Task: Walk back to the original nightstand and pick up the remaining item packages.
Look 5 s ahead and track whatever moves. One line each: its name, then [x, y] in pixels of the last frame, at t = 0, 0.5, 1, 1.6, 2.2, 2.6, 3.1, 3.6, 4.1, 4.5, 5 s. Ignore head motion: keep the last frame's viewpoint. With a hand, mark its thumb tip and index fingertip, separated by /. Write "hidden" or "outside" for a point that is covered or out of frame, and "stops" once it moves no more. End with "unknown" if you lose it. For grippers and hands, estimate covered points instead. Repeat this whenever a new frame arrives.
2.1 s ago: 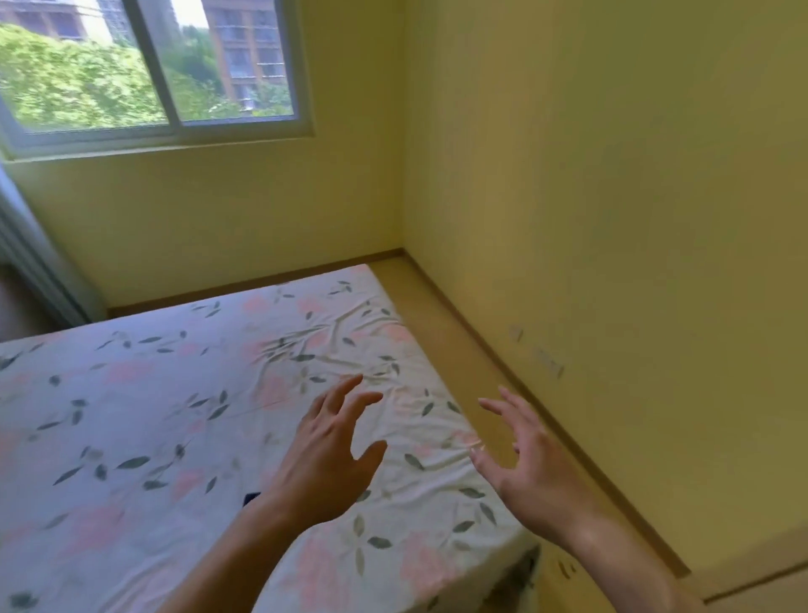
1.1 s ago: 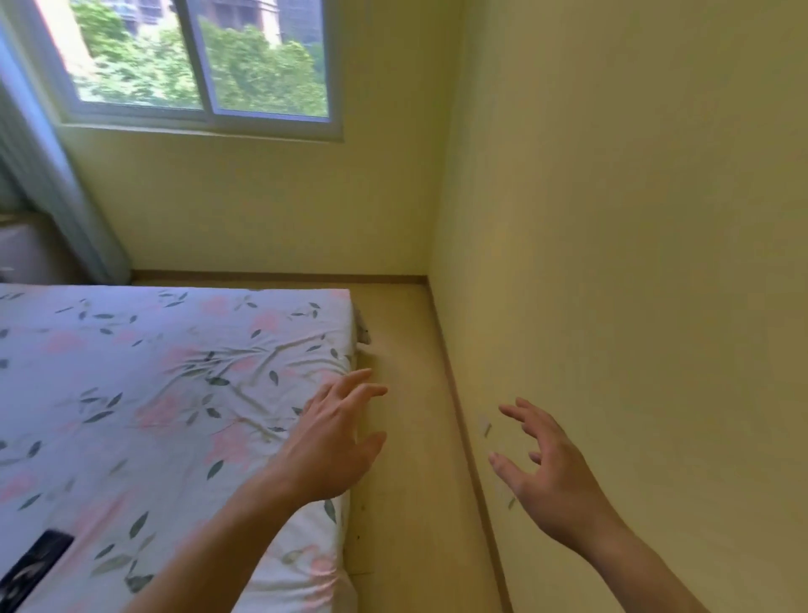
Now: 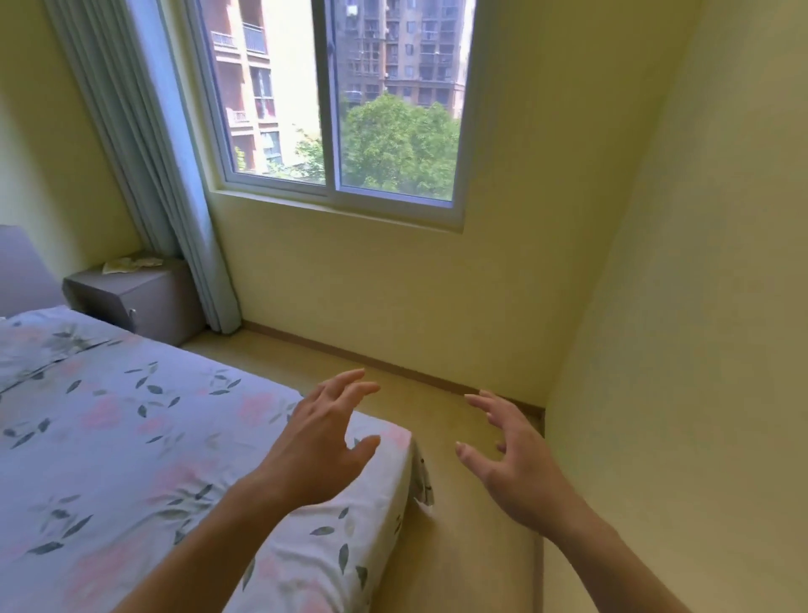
left hand: [379, 434]/[378, 381] [337, 336]/[319, 308] [390, 250]/[382, 233] [364, 239]/[349, 231] [283, 214]/[269, 207] [245, 198]/[234, 191] [189, 204]/[177, 201] [137, 206]/[126, 203] [117, 219]/[109, 220] [120, 247]/[109, 248] [134, 267]/[122, 268]
right hand: [456, 444]/[466, 392] [405, 306]/[398, 278] [428, 250]/[424, 233] [393, 224]/[385, 213] [308, 205]/[299, 196] [266, 196]/[259, 188] [208, 193]/[198, 188] [168, 200]/[161, 195] [144, 217]/[143, 217] [140, 242]/[141, 242] [146, 261]/[150, 257]

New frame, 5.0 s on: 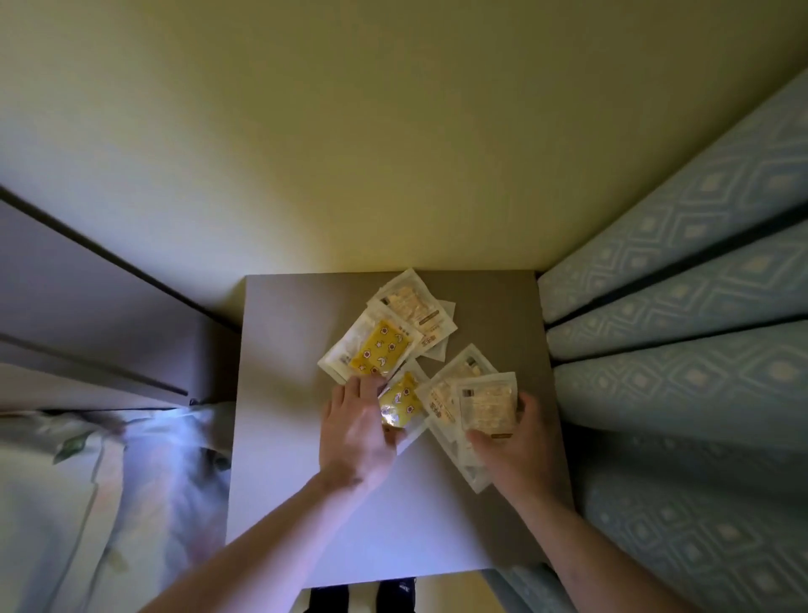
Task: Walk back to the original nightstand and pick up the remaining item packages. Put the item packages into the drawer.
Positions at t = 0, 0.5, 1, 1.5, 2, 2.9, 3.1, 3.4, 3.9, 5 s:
bunch of yellow patterned packets: [385, 373] [364, 356] [381, 360] [334, 413] [303, 487] [228, 546] outside hidden hidden hidden
bunch of pale beige packets: [484, 415] [489, 426] [457, 420] [476, 474] [475, 535] [450, 535] outside outside hidden hidden
left hand: [411, 430]/[386, 384] [350, 374]/[344, 373] [368, 372]/[360, 348] [321, 431]/[304, 388] [293, 479]/[280, 492] [195, 537]/[194, 528] outside unknown
right hand: [466, 435]/[503, 397] [484, 421]/[489, 417] [456, 416]/[479, 401] [486, 484]/[490, 462] [474, 545]/[476, 543] [444, 556]/[448, 536] outside outside unknown

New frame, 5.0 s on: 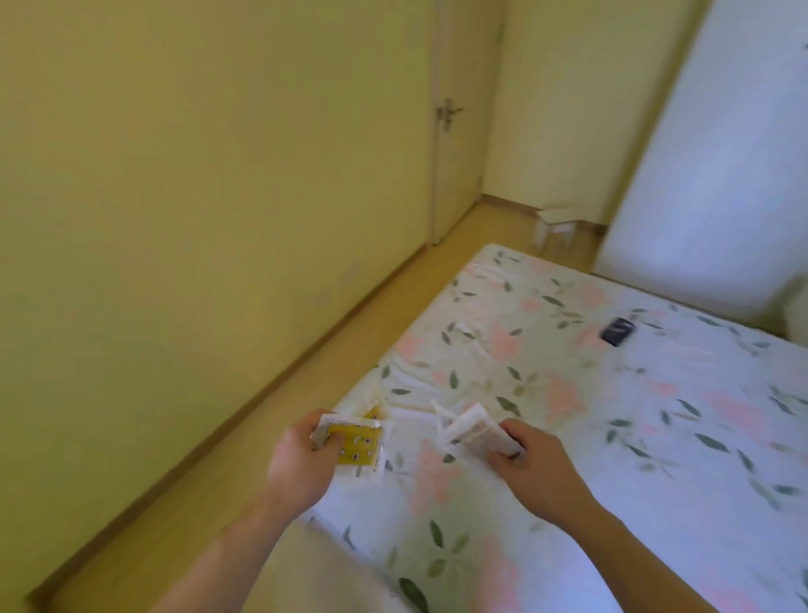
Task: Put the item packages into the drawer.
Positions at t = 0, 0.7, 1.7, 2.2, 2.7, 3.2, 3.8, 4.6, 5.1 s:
bunch of yellow patterned packets: [357, 442] [169, 300] [338, 170] [426, 146] [466, 114] [515, 114] [603, 112] [723, 144] [800, 166]
bunch of pale beige packets: [477, 431] [268, 301] [380, 186] [449, 168] [500, 127] [540, 121] [617, 122] [732, 143] outside
left hand: [335, 438]/[352, 432] [156, 294]/[165, 291] [335, 163]/[339, 162] [428, 140]/[427, 141] [465, 109]/[468, 107] [515, 109]/[517, 110] [603, 109]/[605, 110] [726, 139]/[728, 141] [807, 159]/[806, 162]
right hand: [493, 454]/[497, 461] [266, 301]/[260, 297] [379, 183]/[377, 181] [447, 169]/[447, 164] [498, 124]/[501, 120] [540, 120]/[543, 116] [617, 122]/[621, 119] [733, 144]/[741, 140] outside

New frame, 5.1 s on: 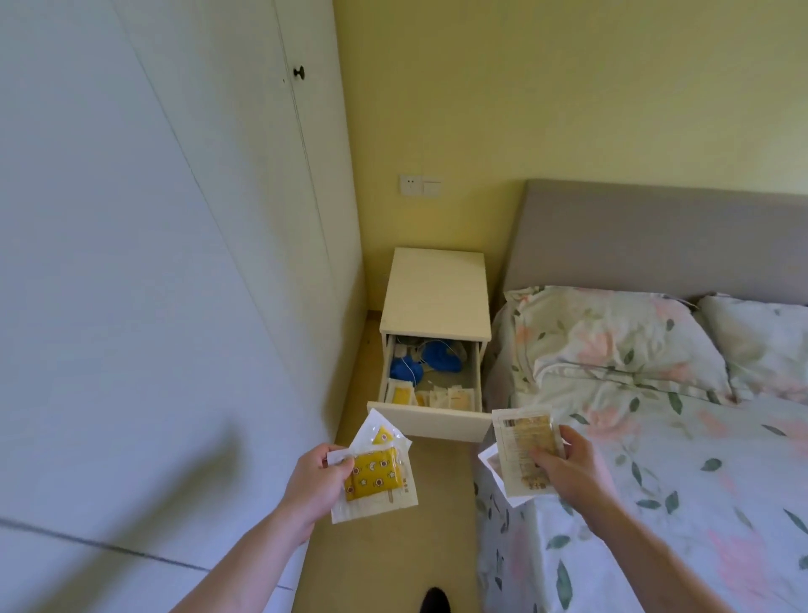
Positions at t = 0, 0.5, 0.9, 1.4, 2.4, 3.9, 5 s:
bunch of yellow patterned packets: [375, 470] [396, 334] [395, 295] [402, 324] [410, 333] [404, 338] [404, 326]
bunch of pale beige packets: [524, 452] [483, 312] [450, 289] [436, 331] [444, 351] [434, 343] [434, 343]
left hand: [350, 453]/[353, 452] [374, 367]/[376, 369] [380, 346]/[383, 346] [391, 370]/[394, 370] [394, 385]/[392, 383] [387, 386]/[388, 380] [390, 380]/[398, 366]
right hand: [532, 450]/[532, 433] [496, 345]/[505, 335] [473, 334]/[471, 328] [454, 366]/[450, 361] [467, 392]/[462, 381] [416, 382]/[410, 380] [411, 407]/[410, 397]

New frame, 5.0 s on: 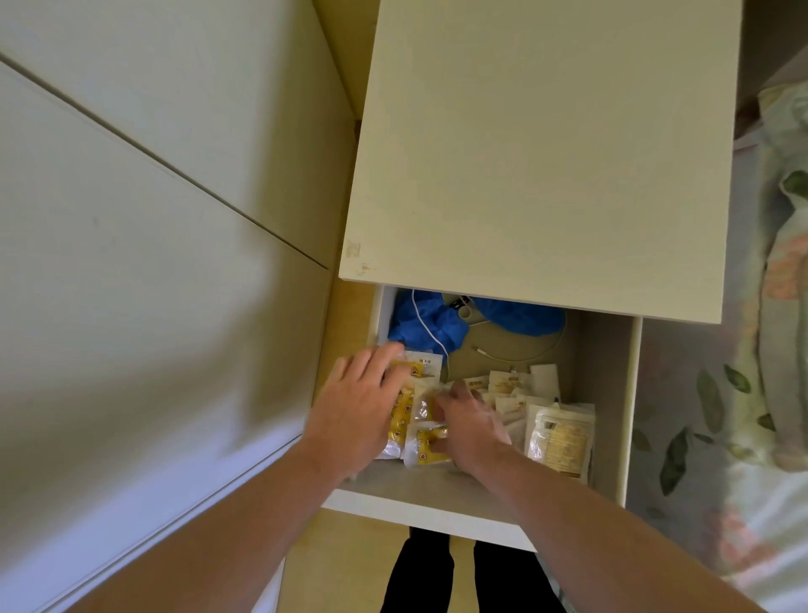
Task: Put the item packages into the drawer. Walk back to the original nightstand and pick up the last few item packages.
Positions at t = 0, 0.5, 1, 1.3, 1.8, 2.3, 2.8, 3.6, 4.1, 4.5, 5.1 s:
single yellow patterned packet: [431, 436] [440, 430] [449, 424] [454, 421] [451, 408] [422, 428] [399, 434] [434, 412] [441, 420] [441, 420] hidden
left hand: [381, 414]/[403, 370] [375, 394]/[375, 336] [395, 443]/[406, 424] [409, 449]/[412, 421] [389, 461]/[399, 422] [384, 445]/[393, 400] [355, 434]/[375, 395] [360, 436]/[378, 399] [356, 447]/[378, 403] outside/[483, 561] unknown
right hand: [436, 444]/[436, 408] [421, 404]/[428, 399] [452, 401]/[456, 356] [448, 391]/[450, 378] [450, 394]/[451, 389] [407, 413]/[437, 364] [382, 404]/[423, 375] [417, 425]/[433, 386] [439, 449]/[448, 401] outside/[705, 598] unknown

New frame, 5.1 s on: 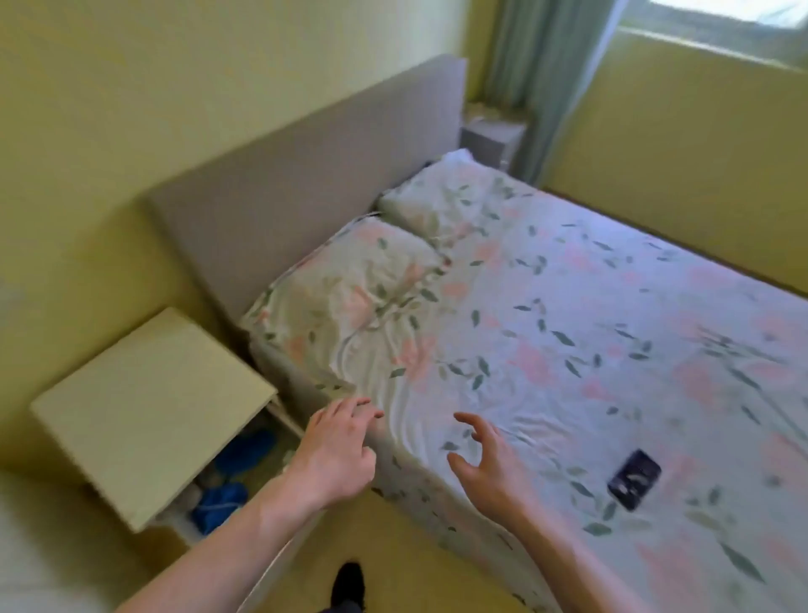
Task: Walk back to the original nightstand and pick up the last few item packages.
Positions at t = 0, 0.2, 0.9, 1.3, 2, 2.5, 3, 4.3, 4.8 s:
left hand: [368, 439]/[384, 400] [549, 480]/[564, 437] outside outside outside outside outside outside outside
right hand: [452, 451]/[452, 413] [634, 525]/[640, 476] outside unknown

